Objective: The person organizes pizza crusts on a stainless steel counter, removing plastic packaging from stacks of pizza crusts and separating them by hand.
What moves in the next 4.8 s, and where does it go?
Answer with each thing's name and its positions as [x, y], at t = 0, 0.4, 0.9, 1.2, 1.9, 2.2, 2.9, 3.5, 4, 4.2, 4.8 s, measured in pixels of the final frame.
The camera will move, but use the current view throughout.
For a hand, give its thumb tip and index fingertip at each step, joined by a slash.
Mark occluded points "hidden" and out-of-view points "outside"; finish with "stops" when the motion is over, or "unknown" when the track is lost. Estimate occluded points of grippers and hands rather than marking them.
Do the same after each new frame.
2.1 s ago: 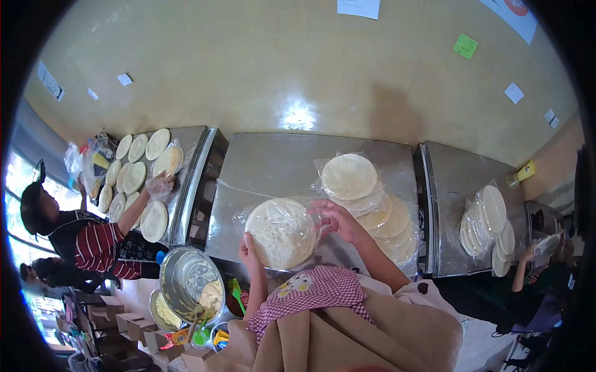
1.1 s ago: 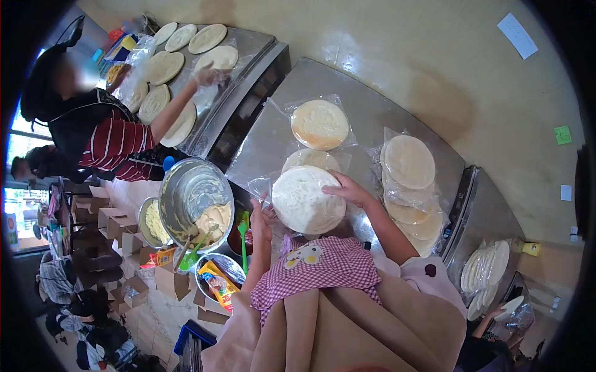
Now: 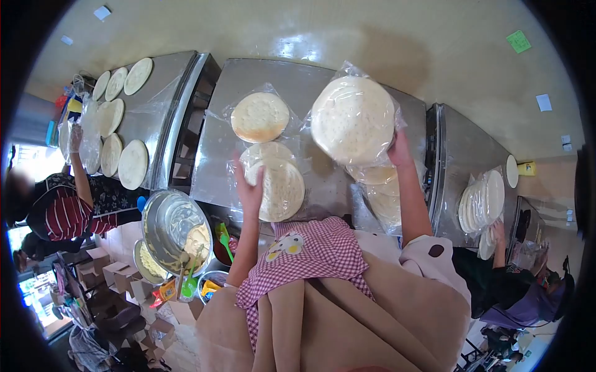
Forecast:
pizza crust with browned edge: [277, 191] [277, 191] [277, 191] [277, 191] [277, 191] [277, 191] [273, 195] [275, 196] [284, 151] [291, 98] [279, 84]
plastic-wrapped pack of pizza crusts: [354, 120] [296, 173] [231, 138] [159, 131] [158, 130] [158, 130] [158, 130] [158, 130] [158, 130] [158, 130] hidden
plastic-wrapped pizza crust: hidden [369, 135] [365, 135] [363, 136] [363, 135] [356, 144] [359, 139] stops
clear plastic bag: [277, 191] [277, 191] [277, 191] [277, 191] [277, 191] [277, 191] [274, 195] [274, 195] [238, 212] [230, 222] [217, 224]
left hand: [262, 168]/[238, 156] [279, 181]/[272, 172] [213, 153]/[206, 146] [163, 157]/[155, 167] [244, 197]/[225, 187] [238, 196]/[222, 185] [232, 199]/[235, 198] [231, 199]/[240, 197] [207, 218]/[214, 209] [202, 223]/[210, 216] [190, 225]/[185, 219]
right hand: [394, 121]/[381, 118] [364, 154]/[358, 154] [371, 169]/[376, 148] [370, 169]/[372, 148] [370, 157]/[374, 151] [372, 169]/[372, 160] [296, 173]/[296, 170] [284, 187]/[286, 177] [299, 150]/[300, 142] [295, 103]/[299, 94] [270, 125]/[255, 115]

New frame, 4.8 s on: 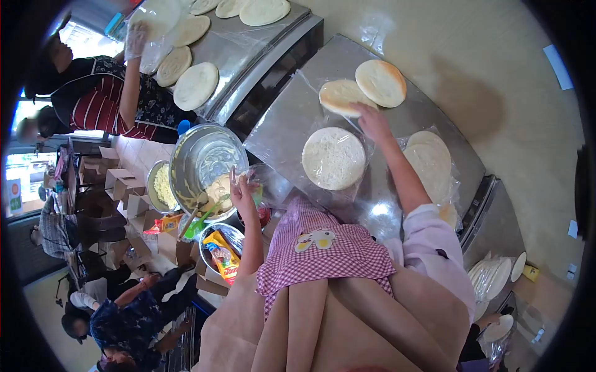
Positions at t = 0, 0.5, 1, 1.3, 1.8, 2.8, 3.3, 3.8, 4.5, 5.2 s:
pale pizza crust with golden rim: [346, 98] [324, 133] [345, 164] [332, 186] [326, 192] [339, 204] [316, 172] [309, 182] [313, 183] [324, 191]
clear plastic bag: [345, 98] [324, 132] [338, 162] [331, 185] [326, 191] [339, 200] [318, 169] [311, 179] [317, 183] [324, 189]
left hand: [242, 178]/[236, 168] [313, 172]/[311, 159] [260, 185]/[275, 168] [316, 191]/[315, 181] [294, 187]/[301, 181] [306, 187]/[322, 184] [280, 179]/[293, 172] [270, 187]/[282, 183] [280, 183]/[291, 181] [288, 186]/[302, 184]
right hand: [363, 120]/[354, 103] [368, 155]/[360, 142] [376, 164]/[371, 140] [348, 179]/[345, 158] [350, 183]/[349, 174] [366, 199]/[366, 192] [414, 169]/[417, 163] [393, 160]/[394, 155] [371, 189]/[368, 176] [360, 187]/[364, 172]

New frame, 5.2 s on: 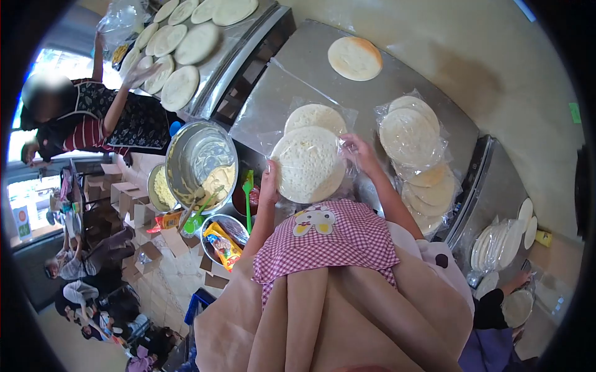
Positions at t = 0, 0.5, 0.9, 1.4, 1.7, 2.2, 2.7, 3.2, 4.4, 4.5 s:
pale pizza crust with golden rim: [308, 165] [315, 166] [326, 133] [310, 59] stops
golden creased pizza crust: [316, 119] [316, 119] [316, 119] [316, 119] [320, 113] [339, 143] [348, 159] [323, 156] [256, 182] [252, 190]
clear plastic bag: [310, 165] [297, 166] [279, 168] [261, 174] [250, 161] hidden hidden hidden hidden hidden
clear plastic bag: [318, 117] [318, 117] [318, 117] [318, 117] [316, 109] [341, 140] [362, 165] [335, 161] [199, 241] [199, 248]
left hand: [268, 161]/[283, 159] [263, 156]/[276, 151] [245, 162]/[257, 155] [222, 168]/[234, 159] [203, 166]/[213, 155] [276, 126]/[296, 125] [300, 140]/[307, 137] [283, 142]/[297, 141] [241, 164]/[253, 159] [240, 169]/[252, 162]
right hand: [339, 152]/[341, 138] [340, 158]/[339, 142] [347, 119]/[346, 106] [328, 121]/[341, 98] [339, 123]/[345, 109] [354, 137]/[359, 111] [364, 125]/[364, 117] [393, 100]/[390, 98] [319, 138]/[322, 128] [321, 134]/[323, 127]

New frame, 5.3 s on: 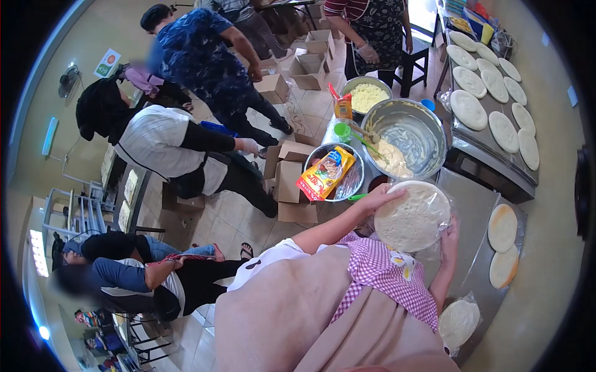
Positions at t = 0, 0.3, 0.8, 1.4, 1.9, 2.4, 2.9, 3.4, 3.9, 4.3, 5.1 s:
pizza crust with browned edge: [504, 267] [504, 267] [504, 267] [504, 267] [504, 267] [504, 267] [508, 262] [513, 259] [510, 250] [513, 243] [513, 243]
pale pizza crust with golden rim: [502, 228] [502, 228] [502, 228] [502, 228] [502, 225] [493, 226] [492, 226] [491, 226] [487, 222] stops
golden creased pizza crust: [412, 216] [410, 218] [428, 234] [460, 210] [456, 208] stops
clear plastic bag: [416, 218] [415, 220] [403, 205] [415, 167] [410, 172] [421, 173] [424, 180] [430, 185] [428, 186] [433, 188] [427, 187]
left hand: [402, 189]/[408, 192] [399, 179]/[405, 190] [402, 177]/[403, 187] [390, 131]/[397, 135] [389, 129]/[395, 137] [408, 130]/[413, 139] [413, 135]/[415, 141] [427, 143]/[429, 150] [423, 140]/[426, 146] [429, 135]/[431, 143] [420, 132]/[425, 139]
right hand: [438, 226]/[447, 211] [437, 229]/[444, 214] [450, 247]/[447, 242] [457, 229]/[466, 220] [495, 235]/[491, 246] [478, 232]/[474, 237] [501, 262]/[505, 273] [489, 236]/[499, 239] [502, 258]/[504, 274] [496, 233]/[504, 249] [495, 236]/[502, 251]

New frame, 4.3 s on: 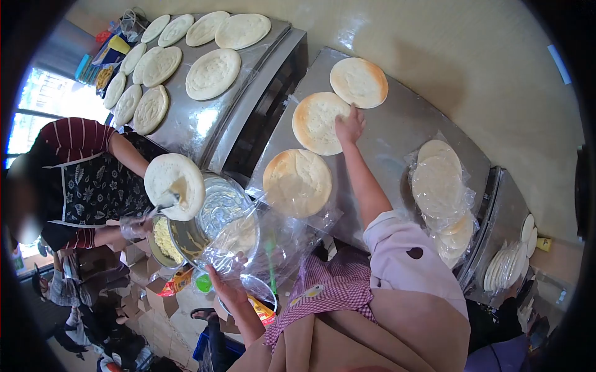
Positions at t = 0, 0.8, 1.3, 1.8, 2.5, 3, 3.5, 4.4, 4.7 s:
plastic-wrapped pizza crust: [439, 186] [439, 186] [439, 186] [440, 189] [494, 213] [488, 225] [445, 224] stops
clear plastic bag: [268, 242] [267, 255] [272, 253] [362, 232] [405, 211] [385, 210] [351, 214] [279, 184] [398, 217]
crumpled clear plastic wrapper: hidden hidden hidden hidden hidden hidden [447, 250] [466, 231] [461, 235]
left hand: [205, 269]/[213, 253] [202, 281]/[210, 265] [207, 277]/[213, 258] [299, 240]/[311, 219] [363, 202]/[371, 185] [339, 192]/[352, 180] [307, 209]/[314, 192] [231, 224]/[231, 207] [400, 212]/[398, 204]
right hand: [341, 115]/[364, 104] [343, 118]/[366, 108] [380, 167]/[400, 150] [465, 210]/[472, 208] [529, 223]/[531, 213] [511, 244]/[514, 224] [452, 249]/[450, 244] [484, 228]/[484, 227] [478, 220]/[475, 212]

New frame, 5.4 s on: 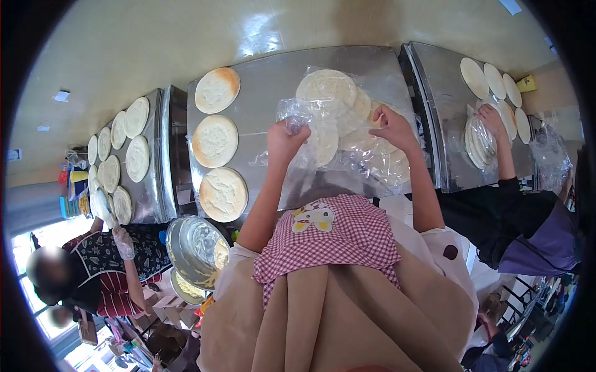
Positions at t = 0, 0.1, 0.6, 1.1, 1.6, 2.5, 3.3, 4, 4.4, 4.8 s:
plastic-wrapped pizza crust: [318, 141] [318, 141] [318, 141] [318, 141] [318, 141] [318, 141] [318, 141] [318, 141] [318, 141] [278, 155]
clear plastic bag: [298, 130] [300, 129] [296, 124] [281, 182] [310, 178] [312, 193] [309, 195] [267, 199] [270, 203] [272, 206]
crumpled clear plastic wrapper: [372, 153] [368, 148] [370, 148] [362, 131] [345, 148] [375, 154] [357, 157] [305, 168] [310, 173] [313, 183]
left hand: [309, 127]/[305, 131] [311, 126]/[306, 128] [333, 111]/[326, 111] [320, 187]/[330, 163] [335, 170]/[339, 167] [338, 192]/[336, 196] [340, 192]/[338, 193] [289, 196]/[289, 199] [291, 198]/[293, 203] [302, 201]/[301, 208]
right hand: [372, 133]/[376, 119] [379, 133]/[385, 117] [351, 117]/[346, 88] [357, 95]/[360, 94] [354, 101]/[349, 105] [395, 127]/[393, 115] [353, 129]/[356, 126] [310, 133]/[313, 129] [314, 127]/[316, 122] [309, 160]/[305, 153]

